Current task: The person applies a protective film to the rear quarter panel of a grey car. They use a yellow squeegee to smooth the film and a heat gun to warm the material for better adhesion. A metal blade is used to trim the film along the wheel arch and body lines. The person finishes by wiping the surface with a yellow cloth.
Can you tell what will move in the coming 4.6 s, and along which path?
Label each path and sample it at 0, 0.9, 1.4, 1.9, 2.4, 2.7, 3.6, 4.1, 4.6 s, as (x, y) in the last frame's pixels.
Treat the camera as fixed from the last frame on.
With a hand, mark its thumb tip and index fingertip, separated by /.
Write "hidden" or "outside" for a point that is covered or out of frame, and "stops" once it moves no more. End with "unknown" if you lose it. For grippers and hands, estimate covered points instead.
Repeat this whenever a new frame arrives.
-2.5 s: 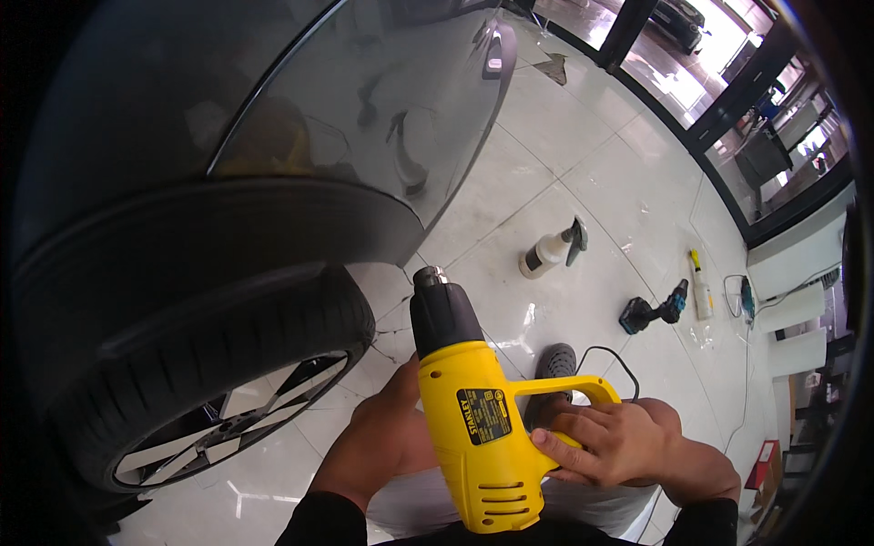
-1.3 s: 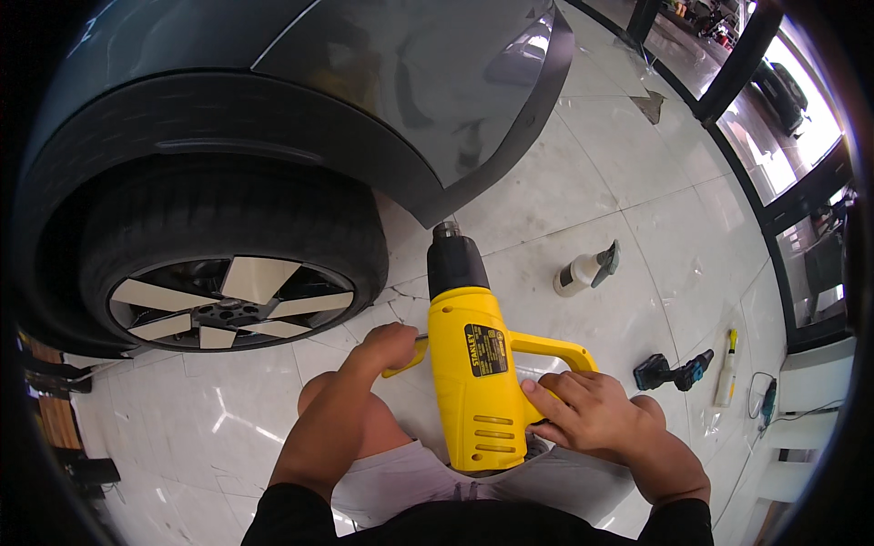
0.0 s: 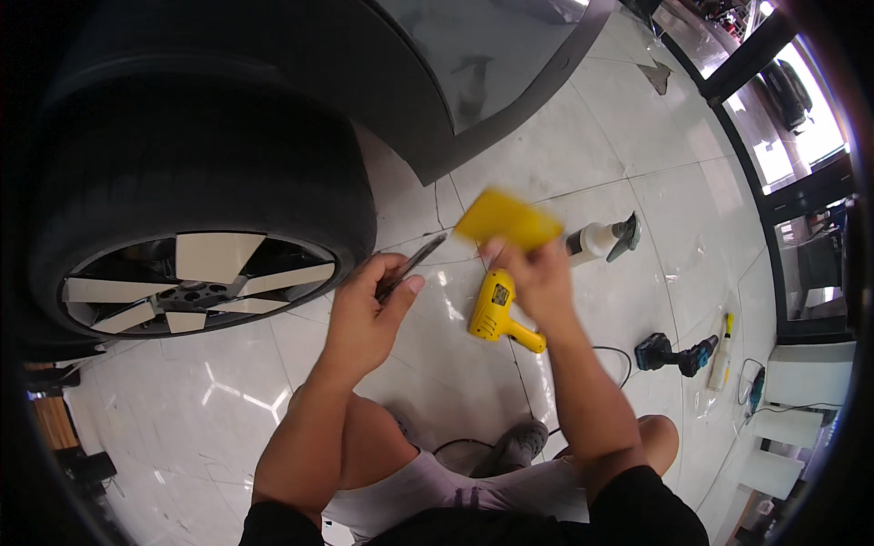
yellow squeegee: (508, 222) (497, 131) (515, 143) (482, 131) (497, 137) (544, 165) (512, 161) (486, 136) (502, 137)
slim metal utility knife: (414, 262) (419, 327) (418, 328) (418, 329) (421, 328) (420, 320) (420, 325) (424, 325) (422, 316)
left hand: (420, 291)/(411, 281) (408, 346)/(400, 330) (404, 350)/(397, 333) (404, 350)/(396, 335) (407, 351)/(399, 337) (406, 342)/(400, 328) (406, 346)/(399, 333) (405, 344)/(400, 330) (407, 337)/(401, 324)
right hand: (489, 245)/(490, 226) (473, 155)/(488, 137) (476, 163)/(489, 151) (464, 157)/(475, 143) (474, 156)/(481, 142) (491, 159)/(505, 145) (486, 168)/(491, 151) (468, 152)/(477, 142) (477, 152)/(479, 131)

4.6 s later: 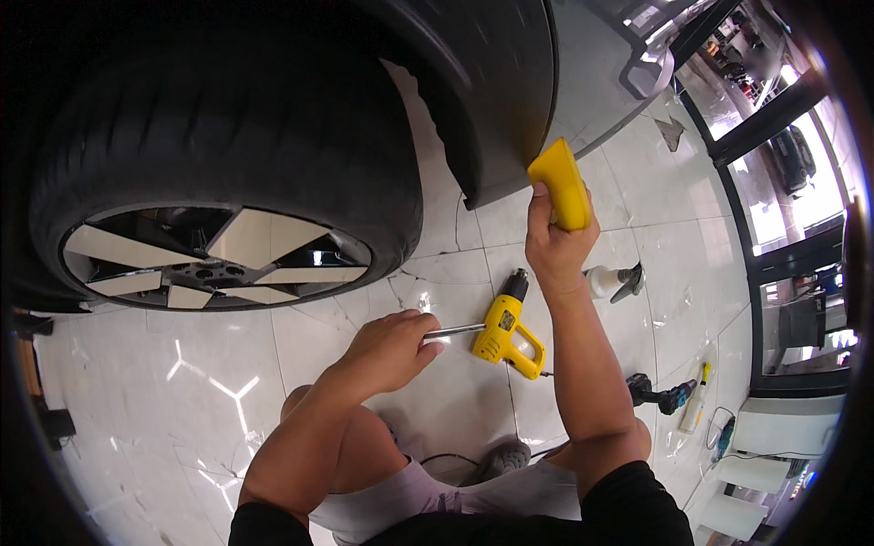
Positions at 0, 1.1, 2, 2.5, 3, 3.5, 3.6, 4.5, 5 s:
yellow squeegee: (561, 184) (586, 145) (549, 190) (587, 187) (550, 172) (593, 198) (571, 192) (584, 164) (551, 186)
slim metal utility knife: (453, 330) (459, 329) (453, 331) (446, 329) (444, 312) stops
left hand: (437, 349)/(431, 336) (442, 343)/(435, 331) (436, 346)/(430, 332) (430, 343)/(424, 329) (429, 328)/(422, 320) (427, 329)/(420, 320) (428, 330)/(422, 320) (424, 330)/(418, 319) (420, 331)/(415, 318)
right hand: (536, 192)/(544, 175) (572, 170)/(576, 127) (541, 202)/(547, 177) (565, 196)/(576, 174) (535, 178)/(548, 155) (563, 196)/(569, 172) (554, 195)/(560, 172) (568, 186)/(583, 126) (533, 200)/(547, 160)

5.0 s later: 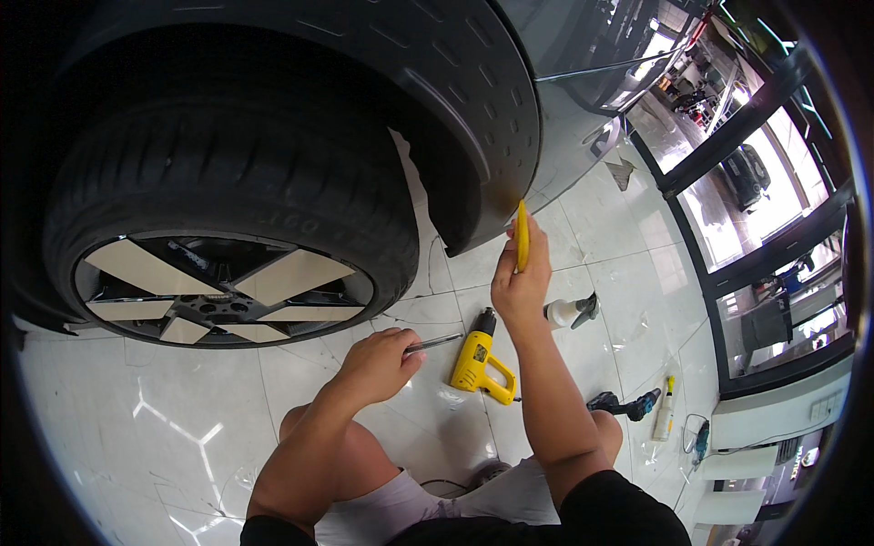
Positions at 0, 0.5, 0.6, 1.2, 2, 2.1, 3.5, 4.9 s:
yellow heat gun: (474, 358) (474, 358) (474, 358) (474, 358) (474, 358) (474, 358) (529, 335) (509, 356)
yellow squeegee: (522, 235) (526, 230) (525, 229) (540, 205) (546, 215) (553, 258) (420, 375) (405, 388)
slim metal utility knife: (433, 343) (433, 341) (434, 341) (433, 332) (443, 328) (440, 315) (439, 325) hidden
left hand: (419, 356)/(412, 347) (422, 353)/(413, 347) (424, 353)/(415, 347) (423, 345)/(413, 341) (431, 338)/(424, 334) (424, 330)/(421, 325) (440, 339)/(434, 351) (429, 353)/(421, 349)
right hand: (508, 247)/(519, 215) (516, 238)/(526, 208) (514, 237)/(525, 207) (529, 231)/(543, 167) (537, 235)/(543, 184) (539, 271)/(547, 238) (528, 392)/(538, 367) (514, 416)/(525, 387)

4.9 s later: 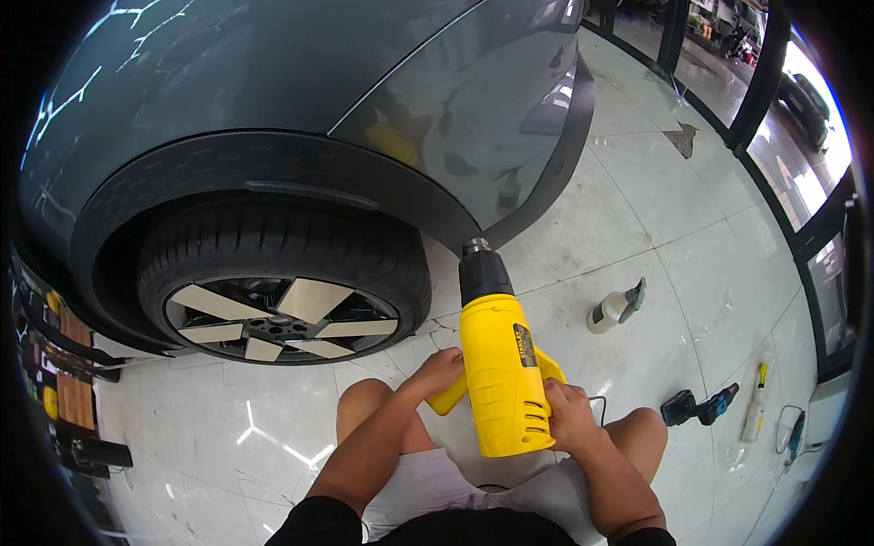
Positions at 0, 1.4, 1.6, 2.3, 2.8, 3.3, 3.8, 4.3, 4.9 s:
yellow heat gun: (501, 358) (527, 353) (521, 362) stops
yellow squeegee: (448, 393) (487, 389) (486, 377) (508, 231) (498, 223) (497, 221) (495, 209) (490, 212) (483, 175)
slim metal utility knife: hidden (500, 333) (489, 320) (494, 327) (486, 328) (494, 329) (490, 334) (485, 324) (495, 324)
left hand: (468, 360)/(466, 356) (500, 344)/(503, 357) (492, 334)/(494, 346) (494, 339)/(488, 344) (484, 343)/(479, 347) (491, 345)/(486, 348) (484, 348)/(479, 351) (476, 340)/(471, 343) (489, 340)/(481, 342)
right hand: (524, 419)/(529, 390) (532, 393)/(536, 373) (515, 377)/(518, 369) (500, 240)/(501, 225) (486, 224)/(487, 216) (488, 225)/(490, 211) (480, 212)/(479, 200) (478, 211)/(472, 200) (463, 196)/(464, 181)

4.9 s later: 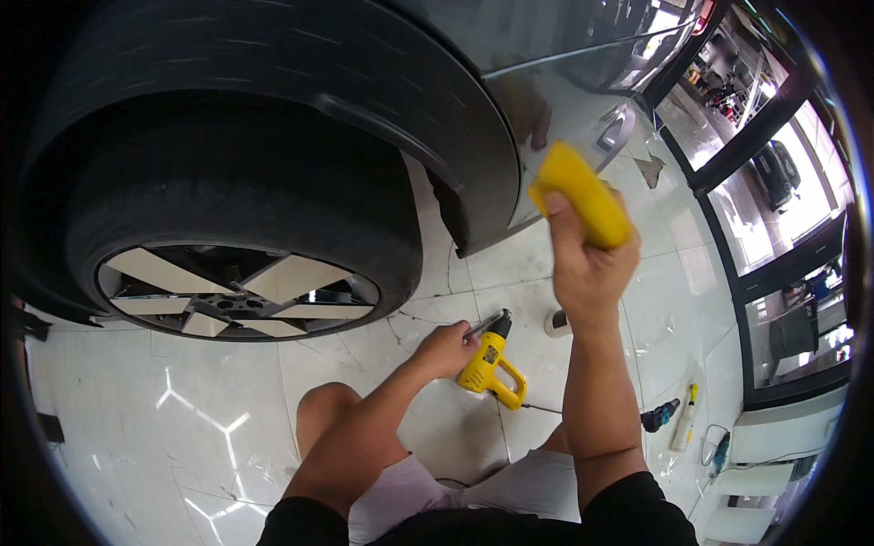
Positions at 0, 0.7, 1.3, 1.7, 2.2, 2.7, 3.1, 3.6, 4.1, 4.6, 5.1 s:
yellow squeegee: (582, 194) (558, 170) (602, 206) (535, 248) (523, 244) (606, 296) (566, 339) (576, 334) (576, 337) (545, 342) (534, 346)
slim metal utility knife: (482, 325) (473, 323) (480, 328) (484, 349) (476, 358) (473, 347) (466, 313) (463, 266) (408, 335) (349, 389) (353, 440)
left hand: (476, 341)/(464, 341) (469, 340)/(456, 339) (471, 344)/(459, 342) (474, 365)/(462, 361) (465, 374)/(454, 371) (466, 362)/(457, 359) (443, 325)/(454, 287) (435, 269)/(471, 226) (398, 361)/(386, 350) (351, 409)/(344, 406) (361, 457)/(353, 447)
right hand: (551, 207)/(560, 193) (533, 180)/(545, 165) (568, 212)/(577, 195) (526, 248)/(529, 239) (511, 239)/(519, 232) (606, 292)/(608, 285) (568, 336)/(566, 325) (580, 333)/(573, 320) (578, 336)/(575, 328) (548, 337)/(547, 329) (535, 340)/(534, 332)

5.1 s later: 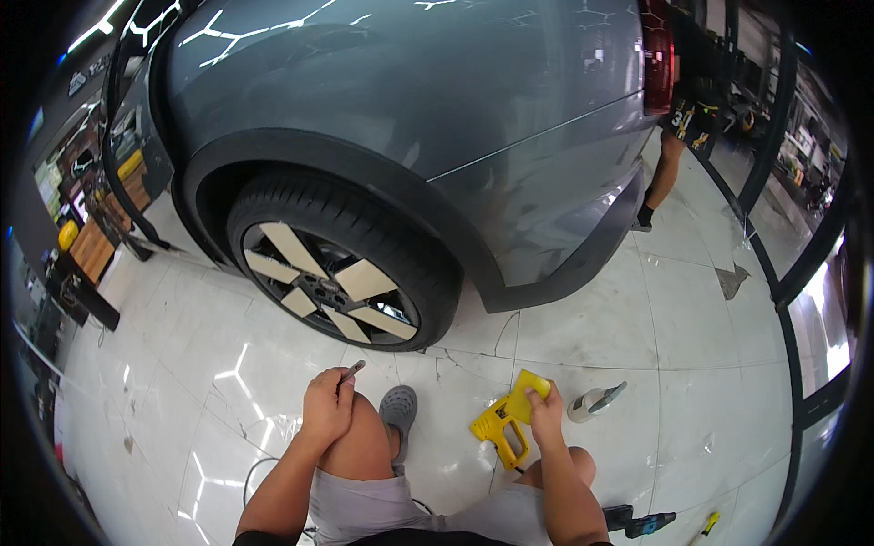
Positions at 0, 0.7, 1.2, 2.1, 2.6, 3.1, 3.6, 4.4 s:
yellow squeegee: (527, 396) (514, 326) (467, 220) outside outside (790, 396) (574, 337) hidden
slim metal utility knife: (351, 371) (349, 368) (361, 359) (394, 449) (455, 513) (775, 418) (808, 341) (781, 258)
left hand: (349, 382)/(349, 378) (347, 378)/(346, 374) (354, 367)/(356, 361) (357, 490)/(385, 428) outside/(510, 524) (804, 374)/(789, 379) (645, 345)/(618, 345) (785, 348)/(780, 363)
right hand: (529, 390)/(532, 385) (517, 317)/(522, 308) (482, 237)/(463, 206) outside/(424, 530) (575, 530)/(556, 491) (775, 439)/(769, 429) (816, 361)/(802, 351) (793, 262)/(784, 263)

